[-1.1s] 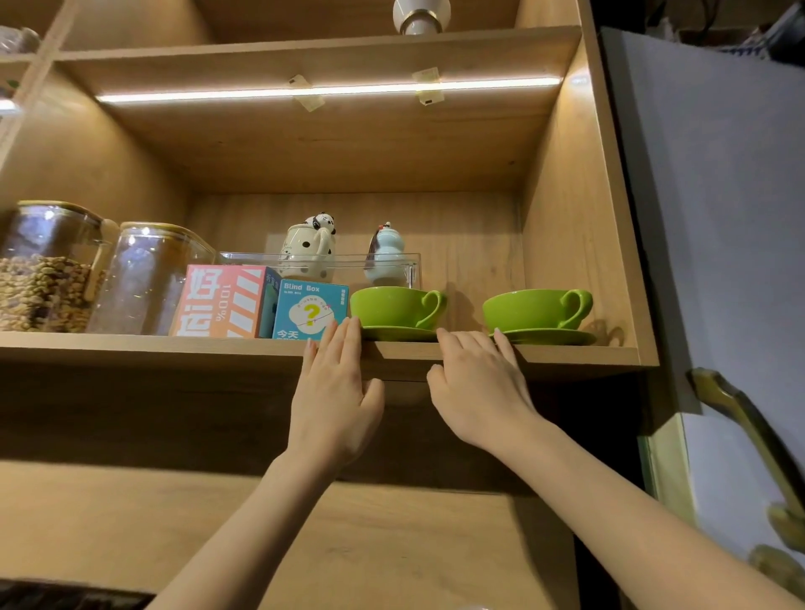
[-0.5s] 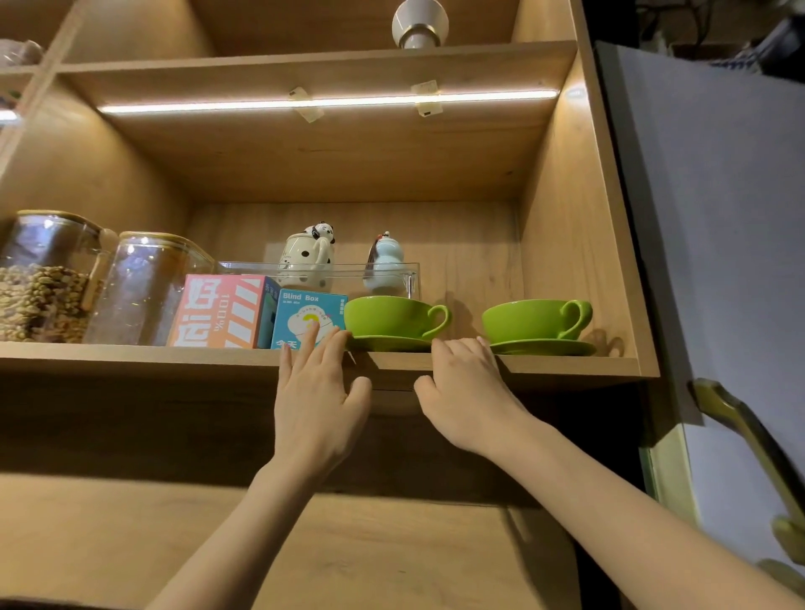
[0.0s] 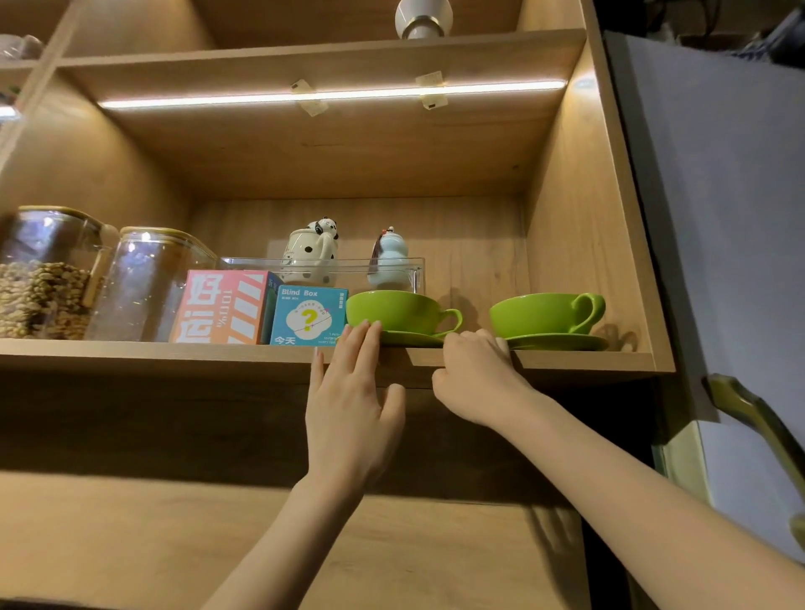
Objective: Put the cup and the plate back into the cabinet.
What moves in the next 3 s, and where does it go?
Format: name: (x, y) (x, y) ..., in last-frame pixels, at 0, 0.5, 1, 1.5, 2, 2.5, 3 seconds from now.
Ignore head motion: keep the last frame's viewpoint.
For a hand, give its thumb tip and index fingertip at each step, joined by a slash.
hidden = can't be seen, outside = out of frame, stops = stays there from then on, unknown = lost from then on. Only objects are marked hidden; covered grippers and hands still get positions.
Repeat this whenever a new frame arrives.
green saucer: (550, 342) (550, 342) (519, 345) (541, 342) stops
left hand: (393, 376)/(377, 307) (394, 385)/(389, 313) (507, 368)/(495, 298) (526, 363)/(515, 324) (550, 400)/(537, 315) (551, 413)/(543, 316) (537, 418)/(544, 318)
right hand: (443, 366)/(447, 362) (439, 366)/(447, 351) (528, 376)/(517, 316) (567, 373)/(546, 312) (585, 378)/(573, 315) (582, 378)/(572, 317) (582, 386)/(576, 321)

